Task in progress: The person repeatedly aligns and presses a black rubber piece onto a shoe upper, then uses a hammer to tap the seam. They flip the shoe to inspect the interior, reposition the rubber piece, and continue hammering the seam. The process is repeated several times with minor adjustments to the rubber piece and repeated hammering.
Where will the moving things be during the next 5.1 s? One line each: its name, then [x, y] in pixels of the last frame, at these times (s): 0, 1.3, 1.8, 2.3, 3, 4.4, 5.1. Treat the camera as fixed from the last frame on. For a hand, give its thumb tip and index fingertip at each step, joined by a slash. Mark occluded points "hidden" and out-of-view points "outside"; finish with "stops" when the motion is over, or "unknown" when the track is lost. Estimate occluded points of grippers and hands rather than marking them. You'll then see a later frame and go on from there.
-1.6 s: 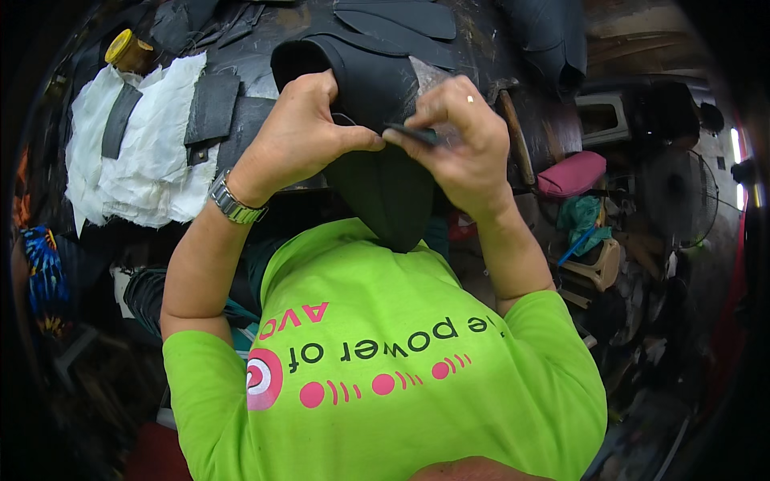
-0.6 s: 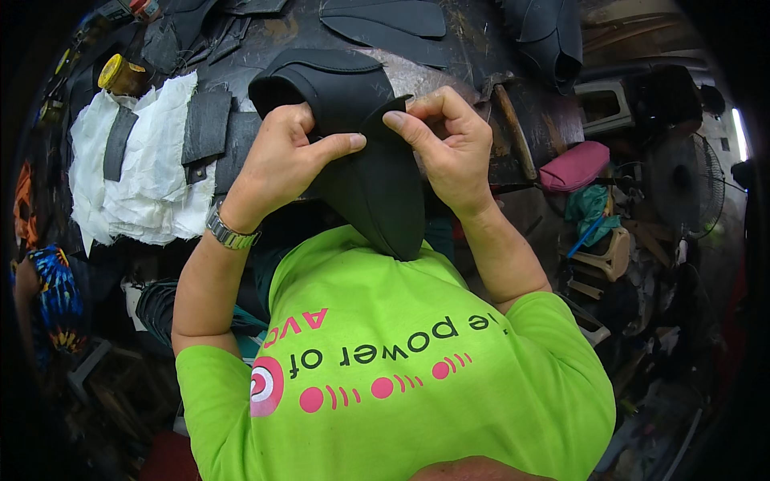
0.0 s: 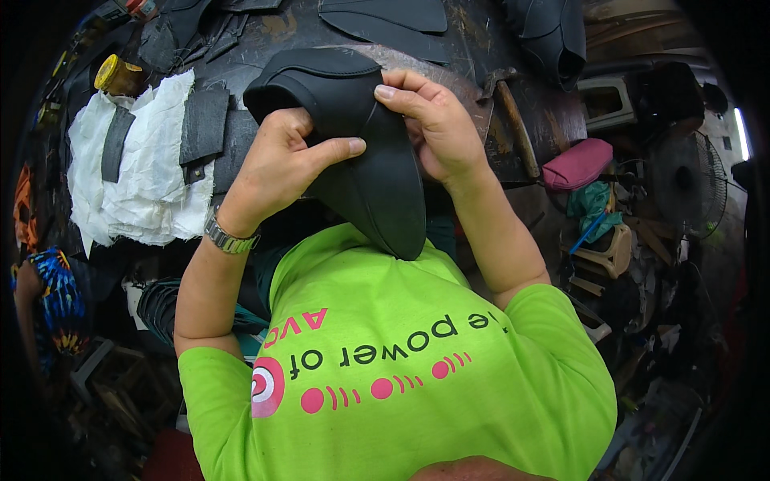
black shoe upper with teal lining: [359, 135] [361, 134] [360, 133] [368, 138] [358, 140] [376, 113] [369, 117]
wooden-handled hammer: [513, 114] [513, 114] [513, 114] [513, 114] [513, 114] [549, 119] [404, 129]
left hand: [358, 147]/[350, 143] [331, 154]/[310, 144] [330, 141]/[316, 131] [337, 142]/[327, 139] [325, 143]/[305, 154] [334, 182]/[366, 142] [287, 158]/[277, 113]
right hand: [382, 87]/[385, 91] [360, 150]/[356, 130] [359, 151]/[355, 129] [369, 162]/[362, 134] [367, 172]/[352, 132] [507, 135]/[518, 89] [407, 153]/[398, 121]

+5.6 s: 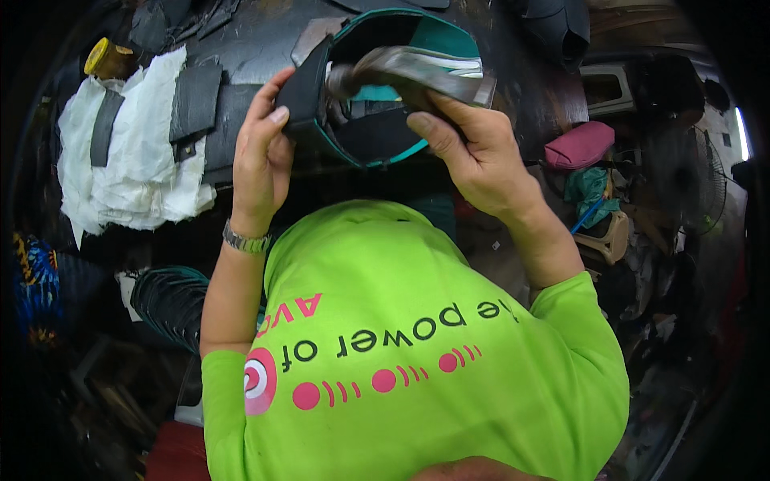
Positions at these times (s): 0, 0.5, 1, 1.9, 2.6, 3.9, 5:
black shoe upper with teal lining: [367, 96] [385, 85] [397, 81] [423, 84] [410, 79] outside hidden
wooden-handled hammer: [421, 87] [423, 82] [454, 99] [415, 146] [479, 84] [507, 74] [507, 74]
left hand: [280, 113]/[291, 72] [285, 85]/[300, 48] [300, 61]/[319, 34] [341, 42]/[354, 28] [325, 36]/[339, 29] [293, 147]/[298, 132] [232, 43]/[236, 31]
right hand: [403, 120]/[390, 77] [426, 112]/[428, 82] [455, 125]/[455, 101] [412, 162]/[407, 126] [463, 112]/[464, 84] [510, 112]/[520, 95] [446, 9]/outside

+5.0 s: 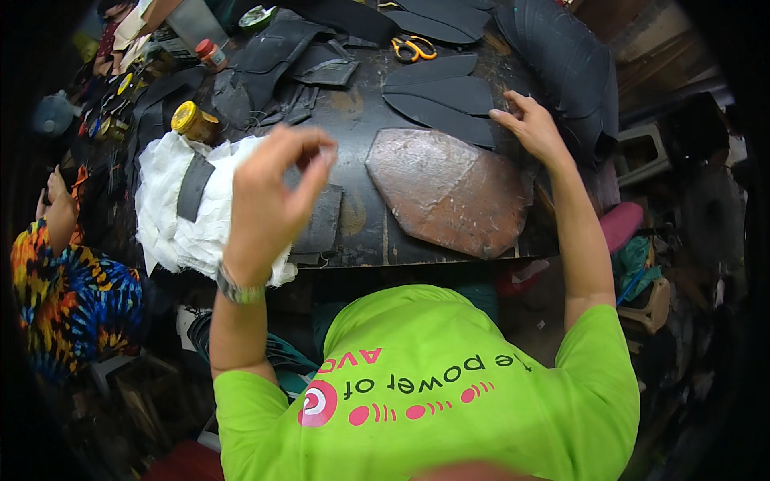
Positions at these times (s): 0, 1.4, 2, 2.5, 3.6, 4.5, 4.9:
black lobed rubber toe piece: [439, 87] [489, 220] [496, 289] [480, 279] [483, 274] [479, 289] [471, 283]
long black shoe side panel: [274, 51] [330, 18] [414, 152] [415, 160] [426, 161] [426, 169] [427, 168]
left hand: [322, 161]/[324, 150] [326, 7]/outside [421, 218]/[418, 188] [434, 269]/[447, 241] [444, 252]/[436, 231] [440, 281]/[432, 249] [444, 268]/[434, 244]
right hand: [491, 112]/[505, 96] [512, 183]/[500, 160] [503, 244]/[492, 222] [475, 237]/[472, 219] [473, 233]/[484, 214] [475, 243]/[485, 229] [467, 240]/[478, 223]

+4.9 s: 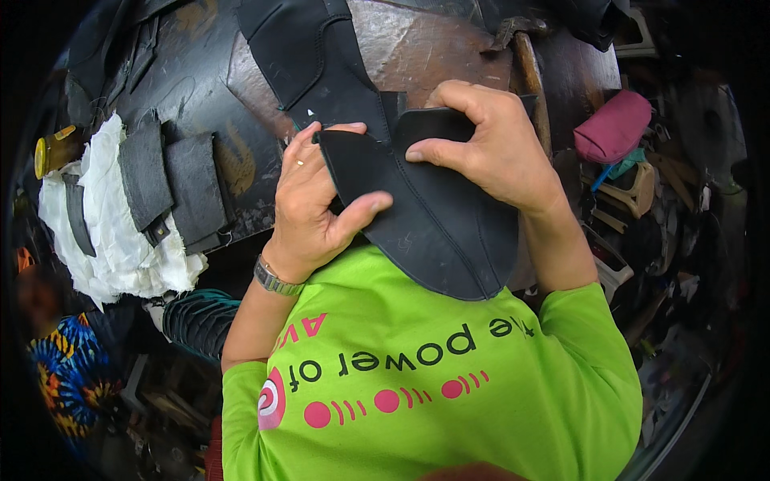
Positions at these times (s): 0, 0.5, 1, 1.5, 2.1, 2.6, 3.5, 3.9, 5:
black lobed rubber toe piece: [433, 210] [431, 200] [430, 203] [424, 204] [423, 204] [428, 202] [436, 200] [446, 197] [439, 206]
long black shoe side panel: [313, 63] [310, 63] [316, 66] [313, 65] [316, 68] [317, 66] [320, 58] [319, 55] [293, 73]
left hand: [389, 200]/[368, 167] [377, 187]/[368, 158] [377, 186]/[366, 160] [368, 180]/[365, 159] [369, 179]/[363, 158] [374, 176]/[363, 157] [378, 175]/[363, 158] [378, 171]/[367, 151] [375, 190]/[353, 189]
right hand: [417, 151]/[431, 122] [414, 141]/[435, 113] [417, 148]/[442, 119] [410, 146]/[432, 120] [417, 148]/[437, 123] [413, 142]/[433, 116] [414, 127]/[425, 100] [404, 106]/[416, 90] [381, 180]/[413, 128]

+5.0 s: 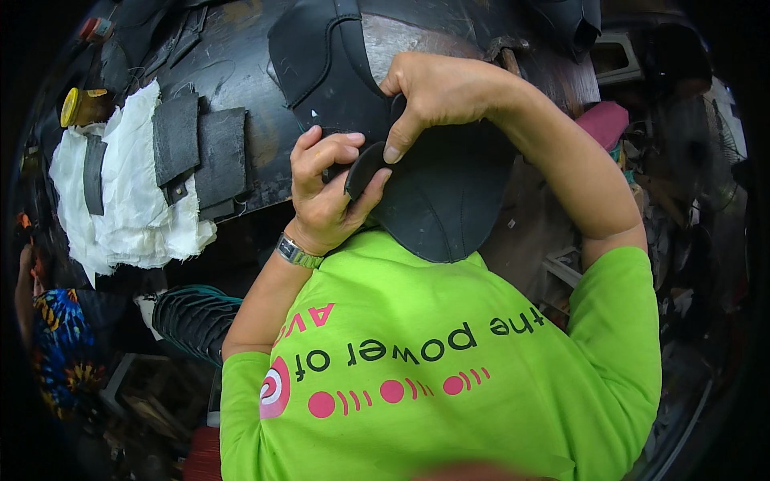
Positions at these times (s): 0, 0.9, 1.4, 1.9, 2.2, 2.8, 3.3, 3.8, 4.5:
wooden-handled hammer: [508, 60] [508, 60] [508, 60] [508, 60] [508, 60] [513, 70] [443, 58] [424, 70] [507, 82]
black lobed rubber toe piece: [439, 186] [409, 194] [404, 204] [399, 202] [397, 201] [417, 138] [416, 144] [416, 147] [420, 142]
long black shoe side panel: [325, 66] [367, 58] [365, 66] [360, 67] [355, 66] [330, 18] [340, 17] [339, 18] [339, 34]
left hand: [382, 174]/[365, 169] [372, 167]/[362, 145] [341, 158]/[316, 149] [337, 150]/[316, 155] [328, 144]/[307, 151] [327, 76]/[309, 66] [331, 67]/[315, 53] [332, 69]/[315, 55] [335, 76]/[311, 69]
right hand: [390, 159]/[418, 119] [374, 154]/[408, 135] [380, 172]/[423, 155] [379, 172]/[416, 157] [375, 175]/[408, 157] [507, 86]/[512, 55] [449, 75]/[450, 40] [436, 102]/[430, 65] [457, 116]/[448, 87]

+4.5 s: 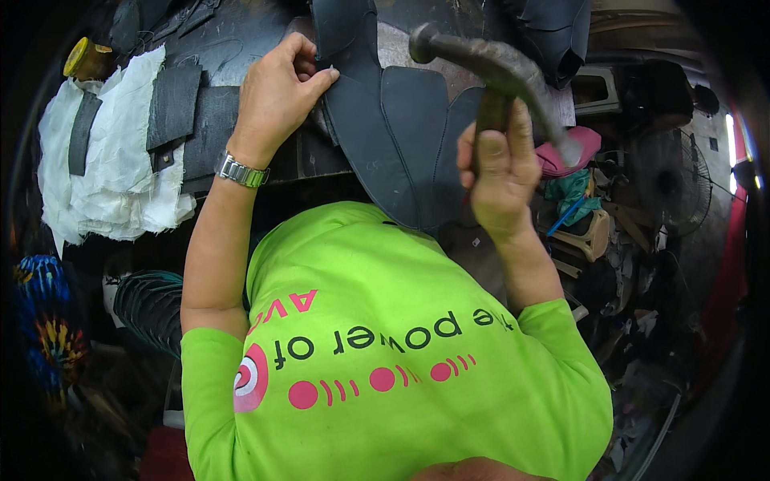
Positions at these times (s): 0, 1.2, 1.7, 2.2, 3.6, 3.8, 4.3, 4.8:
wooden-handled hammer: [496, 90] [329, 85] [428, 110] [470, 70] hidden [491, 65] stops
black lobed rubber toe piece: [403, 144] [401, 163] [400, 156] [409, 151] [436, 227] [399, 149] [386, 162] [399, 151]
long black shoe side panel: [345, 34] [339, 22] [342, 31] [354, 32] outside [311, 13] [316, 19] [323, 33]
left hand: [334, 72]/[312, 62] [320, 42]/[304, 34] [321, 45]/[306, 30] [334, 38]/[327, 11] [439, 162]/[385, 130] [361, 32]/[337, 58] [341, 35]/[328, 65] [364, 62]/[316, 101]
right hand: [445, 119]/[440, 93] [360, 107]/[352, 79] [444, 144]/[442, 99] [453, 121]/[450, 104] [450, 11]/outside [396, 80]/[450, 5] [411, 235]/[402, 184] [412, 144]/[403, 131]

